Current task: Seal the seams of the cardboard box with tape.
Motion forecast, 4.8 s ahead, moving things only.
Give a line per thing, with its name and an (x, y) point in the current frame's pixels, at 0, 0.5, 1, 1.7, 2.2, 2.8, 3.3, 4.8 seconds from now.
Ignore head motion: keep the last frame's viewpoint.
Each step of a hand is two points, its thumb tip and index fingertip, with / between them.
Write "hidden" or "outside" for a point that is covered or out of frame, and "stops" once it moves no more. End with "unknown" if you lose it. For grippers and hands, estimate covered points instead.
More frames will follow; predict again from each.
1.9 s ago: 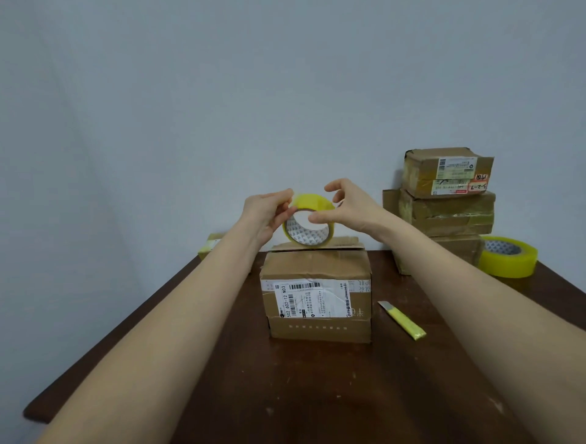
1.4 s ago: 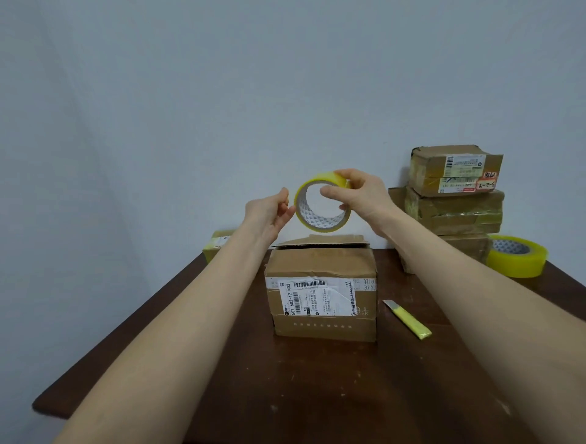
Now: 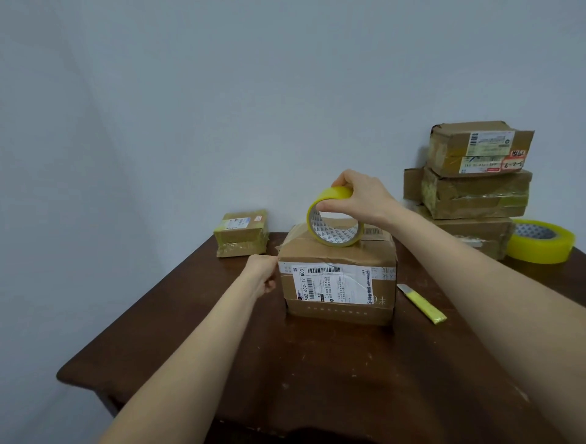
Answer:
small yellow tape roll: (335, 217) (339, 216) (368, 218) (364, 218) (390, 219) (383, 266) (384, 271) (405, 296)
cardboard box with white shipping label and stripe: (338, 276) (344, 277) (346, 279) (350, 280) (347, 276) (312, 287) (307, 288) (311, 280)
left hand: (280, 265)/(281, 265) (348, 254)/(319, 231) (346, 267)/(322, 235) (371, 277)/(350, 231) (355, 278)/(344, 230) (377, 306)/(358, 246) (362, 306)/(348, 252) (353, 286)/(358, 249)
right hand: (315, 203)/(332, 190) (337, 215)/(349, 202) (358, 206)/(358, 197) (367, 212)/(381, 198) (380, 205)/(388, 194) (370, 247)/(373, 235) (383, 263)/(388, 259) (392, 282)/(400, 271)

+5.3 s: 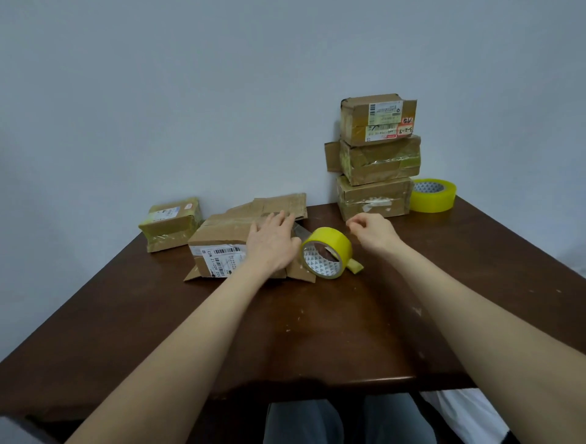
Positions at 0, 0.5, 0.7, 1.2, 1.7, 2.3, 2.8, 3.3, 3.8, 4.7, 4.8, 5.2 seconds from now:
small yellow tape roll: (326, 253) (326, 253) (326, 253) (326, 253) (334, 253) (342, 245) (335, 247) (335, 247) (336, 246) stops
yellow utility knife: (352, 264) (354, 262) (360, 250) (290, 181) (285, 216) (286, 218) (280, 218) (290, 232) (294, 234) (300, 231) stops
left hand: (294, 235)/(292, 208) (290, 226)/(292, 207) (290, 221)/(292, 204) (296, 187)/(304, 196) (283, 220)/(277, 230) (282, 222)/(277, 232) (273, 222)/(278, 219) (293, 234)/(287, 223) (296, 236)/(293, 222) (294, 228)/(289, 225) stops
right hand: (351, 223)/(346, 226) (354, 267)/(363, 264) (369, 251)/(377, 255) (312, 212)/(315, 222) (316, 231)/(318, 230) (318, 231)/(318, 222) (318, 226)/(314, 230) (318, 227)/(314, 231) (319, 225)/(315, 228) (321, 224)/(317, 227) stops

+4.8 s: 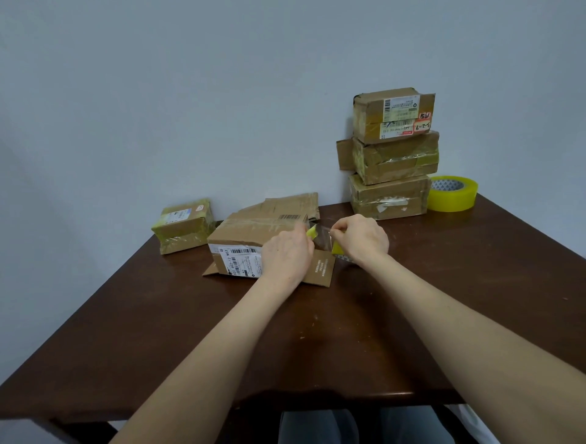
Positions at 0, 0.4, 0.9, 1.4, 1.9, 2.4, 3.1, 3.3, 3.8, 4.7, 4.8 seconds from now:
small yellow tape roll: (351, 247) (354, 248) (370, 237) (395, 230) (394, 223) (400, 237) (411, 243) stops
cardboard box with white shipping label and stripe: (258, 247) (258, 247) (258, 247) (258, 247) (258, 247) (258, 247) (254, 248) (253, 248) (258, 244) (277, 268) (277, 268)
yellow utility knife: (312, 233) (314, 237) (341, 264) (374, 251) stops
left hand: (305, 230)/(301, 226) (308, 232)/(303, 227) (340, 260)/(335, 256) (378, 198)/(374, 184) (388, 196)/(383, 204) (370, 216)/(359, 221) (284, 218)/(293, 219) (289, 217)/(295, 213) (218, 207)/(213, 201) (255, 240)/(240, 260) (236, 243)/(232, 259)
right hand: (334, 227)/(330, 230) (336, 225)/(331, 230) (367, 201)/(363, 203) (392, 195)/(387, 197) (390, 201)/(408, 189) (388, 236)/(389, 222) (335, 289)/(336, 272) (340, 281)/(340, 271) (295, 199)/(303, 196) (301, 230)/(319, 234) (309, 231)/(316, 240)

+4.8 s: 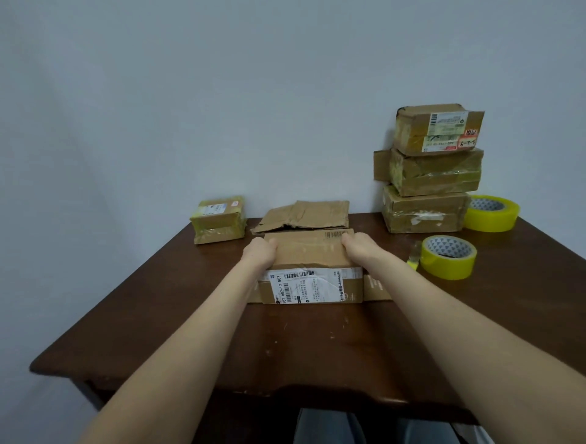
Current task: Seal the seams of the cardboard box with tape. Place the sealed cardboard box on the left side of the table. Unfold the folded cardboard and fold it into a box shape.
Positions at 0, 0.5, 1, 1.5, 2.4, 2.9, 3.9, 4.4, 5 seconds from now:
cardboard box with white shipping label and stripe: (309, 267) (312, 268) (251, 222) (195, 236) (190, 238) stops
plain brown cardboard box: (304, 215) (304, 215) (304, 215) (304, 215) (304, 215) (310, 212) (311, 160) (312, 229) (314, 241)
left hand: (272, 239)/(265, 255) (283, 239)/(272, 253) (193, 187)/(197, 200) (157, 244)/(143, 226) (202, 268)/(190, 251) (285, 218)/(280, 211) (265, 171)/(241, 170) (260, 216)/(261, 211) (253, 239)/(246, 215)
right hand: (344, 235)/(349, 245) (337, 236)/(358, 238) (291, 215)/(301, 198) (218, 243)/(231, 235) (259, 250)/(265, 237) (335, 216)/(349, 208) (350, 191)/(350, 182) (352, 226)/(358, 217) (357, 238)/(365, 217)

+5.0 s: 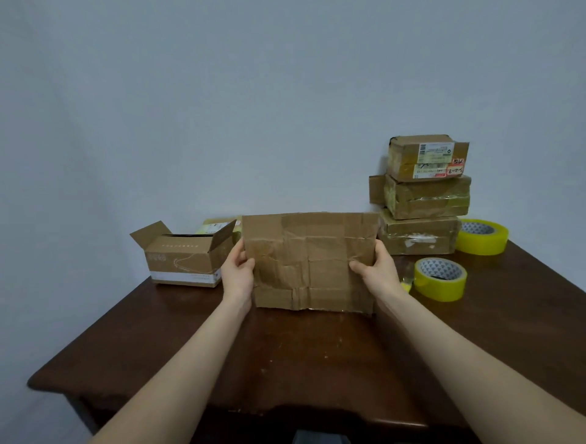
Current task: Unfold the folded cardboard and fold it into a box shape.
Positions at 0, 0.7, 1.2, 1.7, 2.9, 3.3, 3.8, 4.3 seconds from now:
plain brown cardboard box: (310, 262) (305, 266) (301, 270) (301, 277) (309, 279) (311, 286) (307, 251) (306, 271)
left hand: (252, 259)/(246, 236) (295, 258)/(262, 222) (277, 251)/(267, 238) (278, 243)/(273, 222) (281, 242)/(288, 237) (289, 258)/(289, 248) (255, 238)/(267, 257) (259, 289)/(257, 279)
right hand: (351, 260)/(358, 240) (329, 269)/(350, 230) (327, 253)/(326, 239) (329, 242)/(347, 214) (320, 264)/(321, 242) (321, 277)/(320, 256) (329, 242)/(330, 221) (319, 262)/(317, 242)

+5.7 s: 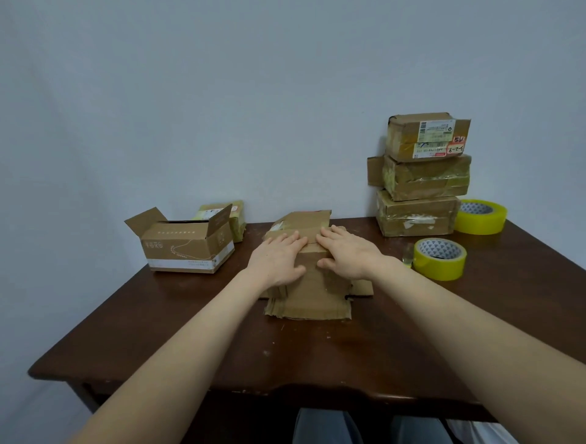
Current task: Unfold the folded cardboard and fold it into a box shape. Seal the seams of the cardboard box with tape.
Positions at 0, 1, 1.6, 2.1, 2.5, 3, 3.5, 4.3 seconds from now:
small yellow tape roll: (439, 259) (450, 260) (453, 243) (402, 193) (351, 194) (330, 186) (320, 214) (317, 216)
yellow utility knife: (407, 256) (407, 256) (410, 268) (403, 270) stops
plain brown cardboard box: (310, 275) (307, 265) (310, 262) (310, 262) (310, 262) (310, 262) (310, 262) (313, 270)
left hand: (305, 264)/(306, 233) (360, 216)/(360, 205) (394, 275)/(395, 274) (382, 166)/(357, 153) (322, 177)/(319, 185) (262, 178)/(262, 183) (238, 220)/(241, 225) (314, 252)/(291, 214)
right hand: (316, 260)/(316, 232) (412, 236)/(411, 216) (451, 242)/(448, 238) (405, 196)/(397, 196) (347, 190)/(348, 178) (318, 176)/(323, 157) (297, 211)/(297, 191) (306, 206)/(309, 189)

